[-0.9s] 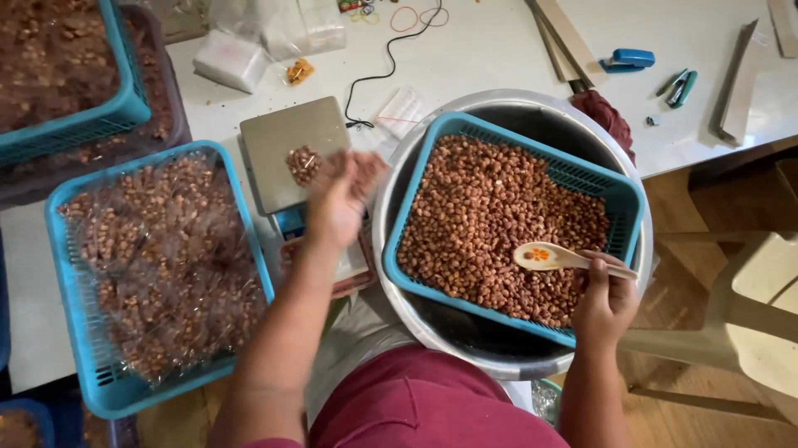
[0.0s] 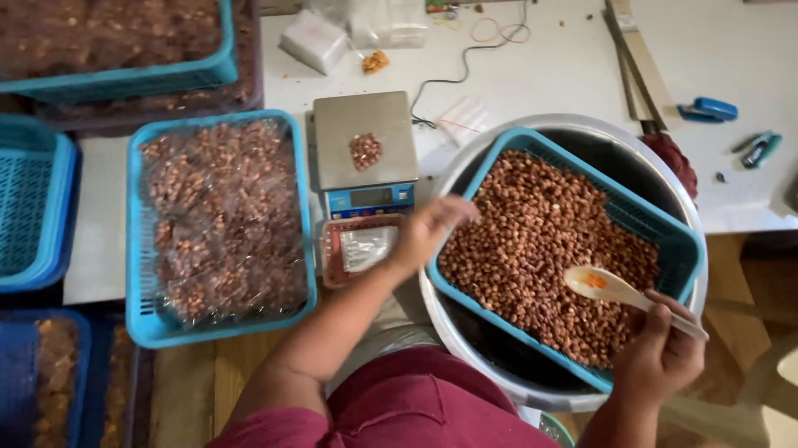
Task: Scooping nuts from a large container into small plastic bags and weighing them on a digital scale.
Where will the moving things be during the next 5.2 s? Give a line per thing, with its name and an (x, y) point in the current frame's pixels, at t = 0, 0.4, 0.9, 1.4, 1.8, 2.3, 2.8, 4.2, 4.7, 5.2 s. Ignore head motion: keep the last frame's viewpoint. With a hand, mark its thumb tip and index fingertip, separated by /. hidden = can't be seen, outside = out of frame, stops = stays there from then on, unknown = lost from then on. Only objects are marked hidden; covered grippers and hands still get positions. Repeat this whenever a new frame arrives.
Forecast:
cream plastic spoon with orange flower print: (623, 295) (638, 308) (612, 281) (669, 302) (594, 275) (590, 257) (593, 275) (596, 265) (594, 278) (599, 255)
small clear plastic bag of nuts: (365, 151) (358, 153) (141, 204) hidden hidden hidden hidden hidden hidden hidden
small clear plastic bag of nuts: hidden hidden hidden hidden hidden (477, 268) (521, 277) (373, 149) stops
small clear plastic bag of nuts: hidden hidden hidden hidden hidden hidden hidden hidden (384, 211) (509, 273)
left hand: (460, 216)/(473, 216) (377, 158)/(376, 140) (187, 204)/(180, 200) (362, 260)/(364, 255) (369, 265)/(372, 238) (479, 268)/(483, 263) (524, 299)/(529, 265) (376, 264)/(373, 239) (396, 222)/(402, 200) (513, 291)/(514, 277)
right hand: (664, 305)/(655, 298) (676, 318)/(667, 309) (655, 281)/(643, 280) (699, 305)/(705, 312) (611, 271)/(597, 285) (625, 253)/(608, 251) (606, 291)/(591, 287) (632, 266)/(617, 261) (607, 273)/(593, 278) (636, 252)/(620, 251)

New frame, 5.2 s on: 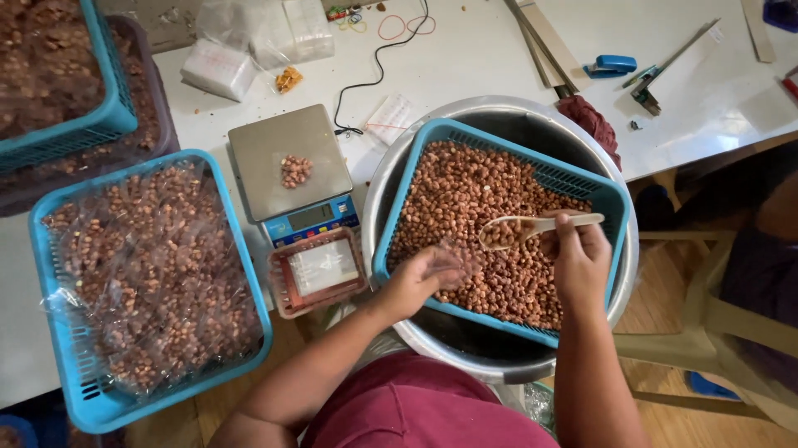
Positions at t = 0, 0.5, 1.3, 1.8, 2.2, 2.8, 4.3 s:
cream plastic spoon with orange flower print: (531, 227) (520, 219) (538, 255) (542, 246) (535, 237) (569, 253) (565, 248)
small clear plastic bag of nuts: (295, 171) (295, 171) (291, 172) (441, 275) (459, 272) hidden (265, 183)
small clear plastic bag of nuts: (454, 263) (465, 258) (270, 148) (276, 150) (276, 150) hidden hidden
left hand: (462, 278)/(461, 265) (469, 281)/(463, 241) (312, 175)/(308, 171) (448, 293)/(464, 256) (465, 301)/(472, 244) (309, 174)/(288, 138) (338, 193)/(341, 186)
right hand: (562, 216)/(549, 218) (553, 208)/(535, 206) (565, 259)/(558, 254) (574, 237)/(559, 237) (569, 227)/(552, 226) (599, 249)/(586, 248) (601, 247)/(588, 244)

